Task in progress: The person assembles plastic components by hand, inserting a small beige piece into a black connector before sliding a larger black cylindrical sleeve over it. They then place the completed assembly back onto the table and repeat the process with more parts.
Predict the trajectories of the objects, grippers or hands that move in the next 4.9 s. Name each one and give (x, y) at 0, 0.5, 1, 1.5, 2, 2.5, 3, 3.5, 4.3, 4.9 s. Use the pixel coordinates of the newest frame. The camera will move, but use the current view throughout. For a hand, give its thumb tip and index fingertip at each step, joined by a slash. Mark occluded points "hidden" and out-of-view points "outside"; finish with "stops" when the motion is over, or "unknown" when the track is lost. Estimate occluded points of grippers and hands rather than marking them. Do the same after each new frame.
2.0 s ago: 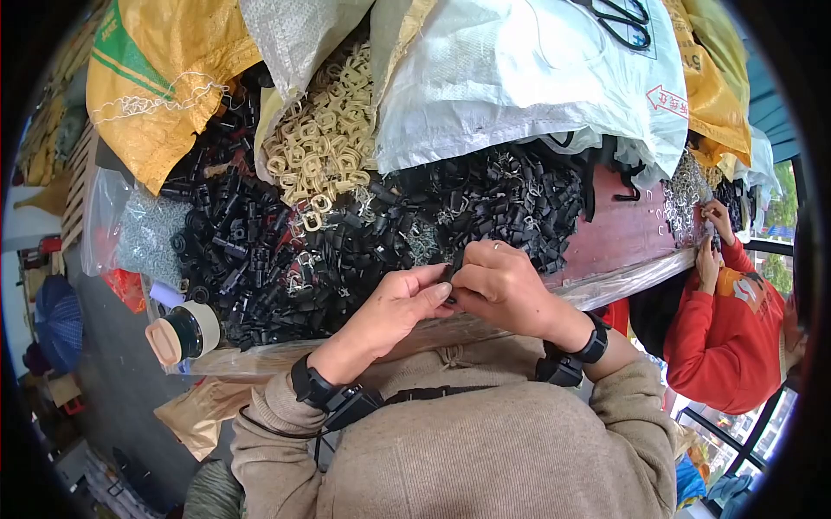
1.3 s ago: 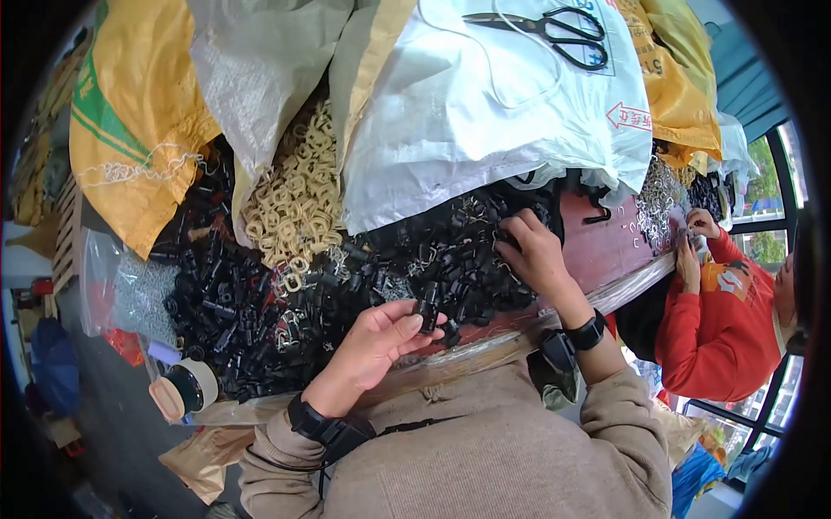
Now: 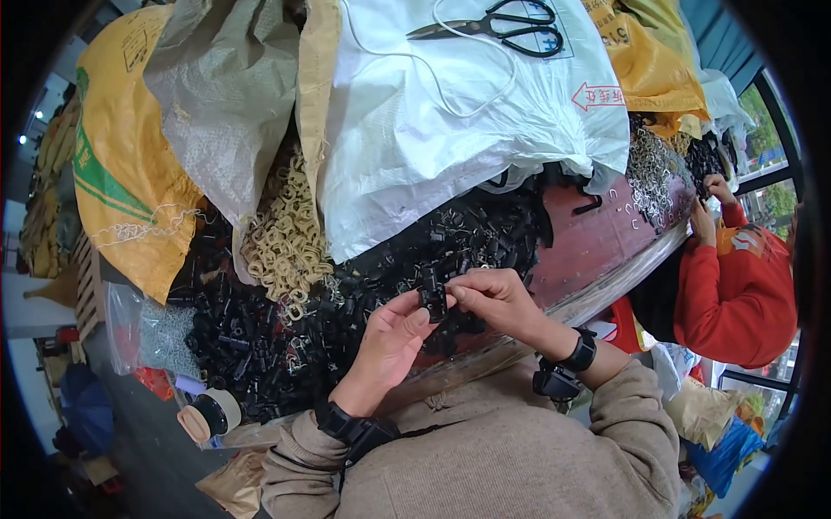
black plastic connector: (432, 293) (428, 301) (425, 303) (436, 300) (436, 310) (300, 315) (343, 326) (409, 340) (426, 304) (435, 318)
small metal clip: (448, 288) (446, 316) (456, 307) (441, 317) hidden hidden hidden hidden hidden hidden
left hand: (421, 314)/(437, 291) (420, 319)/(433, 295) (415, 315)/(430, 298) (426, 316)/(439, 302) (427, 322)/(438, 311) (309, 321)/(291, 303) (306, 321)/(288, 304) (415, 345)/(412, 307) (417, 315)/(426, 301) (426, 324)/(438, 317)
right hand: (455, 290)/(444, 291) (452, 306)/(448, 310) (463, 306)/(466, 308) (453, 316)/(451, 309) (452, 332)/(456, 319) (441, 323)/(436, 304) (426, 330)/(428, 316) (394, 306)/(392, 316) (442, 305)/(432, 306) (440, 318)/(447, 313)

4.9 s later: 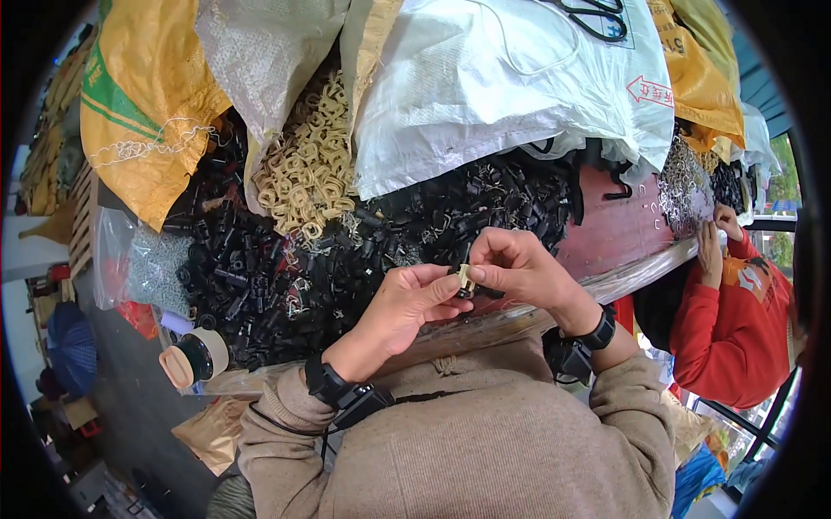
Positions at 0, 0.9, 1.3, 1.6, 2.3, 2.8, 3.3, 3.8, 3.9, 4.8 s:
black plastic connector: (462, 275) (428, 238) (446, 236) (452, 242) (448, 243) (433, 258) (434, 267) (451, 249) (459, 250) (452, 269)
small beige plastic piece: (465, 278) (428, 242) (448, 245) (451, 251) (441, 253) (428, 267) (427, 274) (444, 260) (454, 257) (448, 269)
black cylindrical sleeve with strap: hidden hidden hidden hidden hidden hidden (566, 165) (577, 215) (549, 237) (488, 271)
left hand: (453, 280)/(463, 276) (412, 246)/(429, 242) (437, 248)/(446, 239) (443, 254)/(450, 243) (431, 252)/(450, 252) (419, 263)/(426, 242) (419, 269)/(426, 248) (438, 258)/(446, 243) (450, 250)/(455, 237) (454, 269)/(459, 255)
right hand: (470, 275)/(476, 272) (480, 188)/(482, 175) (477, 235)/(468, 228) (466, 245)/(461, 234) (543, 112)/(546, 105) (577, 165)/(587, 167) (559, 168)/(576, 155) (579, 237)/(576, 216) (558, 261)/(551, 231) (497, 292)/(490, 254)

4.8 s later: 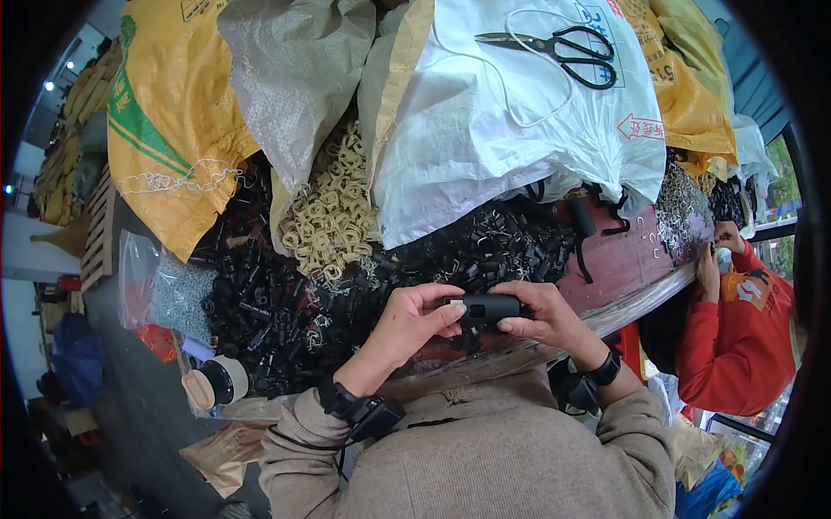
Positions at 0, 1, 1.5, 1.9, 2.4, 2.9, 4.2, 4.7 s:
black cylindrical sleeve with strap: (492, 309) (489, 320) (491, 312) (499, 324) (534, 330) hidden hidden hidden
left hand: (461, 307)/(466, 295) (471, 313)/(468, 276) (486, 327)/(484, 279) (485, 326)/(479, 283) (440, 304)/(434, 261) (312, 283)/(300, 264) (384, 349)/(363, 318) (383, 334)/(373, 317)
right hand: (500, 327)/(494, 293) (492, 356)/(450, 294) (505, 330)/(466, 293) (525, 306)/(474, 299) (558, 310)/(516, 317) (577, 395)/(582, 383) (443, 315)/(446, 308) (437, 314)/(438, 309)

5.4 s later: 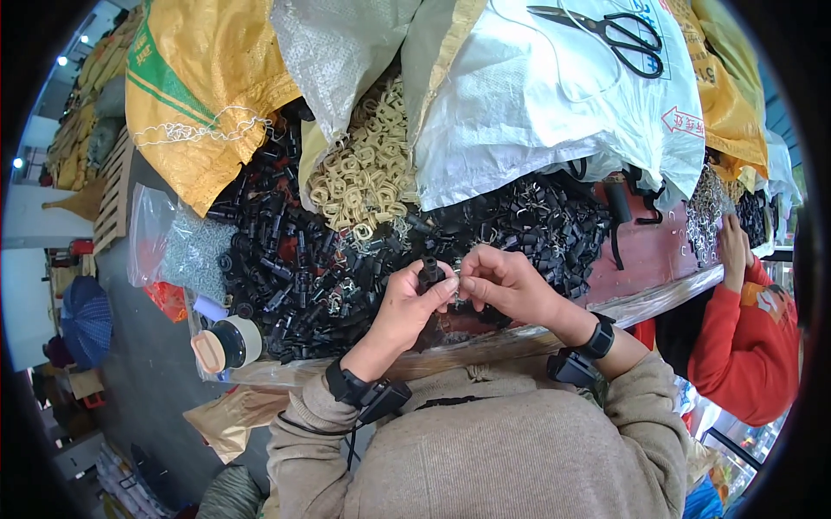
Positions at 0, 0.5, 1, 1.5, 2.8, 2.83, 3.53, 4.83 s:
black plastic connector: (430, 272) (448, 278) (463, 291) (416, 257) (400, 264) (404, 264) (415, 268) (442, 279)
left hand: (455, 282)/(455, 281) (444, 279)/(462, 264) (452, 294)/(470, 284) (399, 270)/(421, 262) (381, 275)/(403, 268) (385, 275)/(407, 267) (400, 283)/(418, 266) (425, 293)/(435, 280)
right hand: (465, 286)/(466, 281) (474, 293)/(475, 285) (472, 307)/(472, 301) (438, 258)/(437, 246) (449, 253)/(448, 258) (449, 255)/(447, 262) (446, 271)/(451, 275) (457, 295)/(461, 289)

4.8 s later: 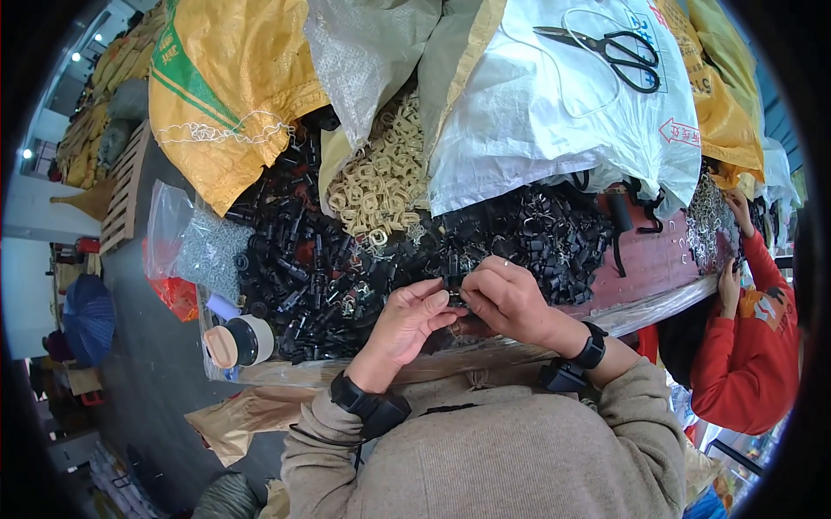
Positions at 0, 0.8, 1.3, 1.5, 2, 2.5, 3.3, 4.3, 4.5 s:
black plastic connector: (453, 280) (393, 274) (410, 267) (449, 265) (477, 275) (459, 271) (495, 258) (486, 270) (487, 271)
small beige plastic piece: hidden hidden (442, 248) (484, 271) (484, 284) (458, 280) (494, 270) (482, 276) (483, 276)
left hand: (437, 294)/(446, 282) (387, 291)/(399, 280) (402, 282)/(411, 270) (442, 281)/(452, 268) (471, 286)/(478, 276) (451, 277)/(460, 272) (484, 265)/(489, 259) (476, 264)/(490, 272) (475, 265)/(487, 269)
right hand: (467, 295)/(471, 289) (408, 238)/(407, 226) (441, 255)/(444, 240) (484, 270)/(485, 265) (489, 281)/(492, 278) (576, 252)/(582, 239) (545, 271)/(548, 263) (613, 222)/(623, 208) (610, 229)/(620, 212)

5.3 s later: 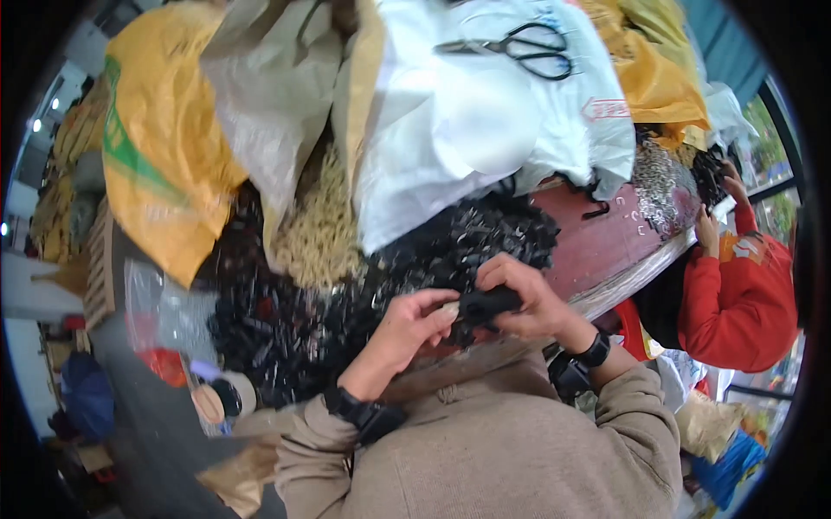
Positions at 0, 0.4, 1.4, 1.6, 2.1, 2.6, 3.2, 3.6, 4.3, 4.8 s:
black cylindrical sleeve with strap: (490, 306) (446, 298) (439, 309) (435, 329) (456, 334) (607, 342) hidden hidden hidden hidden
bunch of black sleeves with straps: hidden hidden hidden hidden hidden hidden (483, 185) (487, 164) (471, 197) (484, 193)
left hand: (451, 311)/(457, 299) (424, 295)/(429, 290) (418, 284)/(424, 276) (417, 291)/(426, 283) (438, 265)/(465, 257) (441, 272)/(439, 256) (469, 201)/(452, 181) (486, 158)/(459, 129) (460, 138)/(452, 111) (480, 175)/(476, 126)
right hand: (498, 312)/(486, 288) (463, 310)/(459, 287) (441, 331)/(431, 279) (440, 359)/(410, 298) (445, 361)/(431, 323) (595, 356)/(592, 342) (573, 206)/(575, 179) (554, 192)/(559, 166) (505, 131)/(507, 104) (476, 141)/(475, 115)

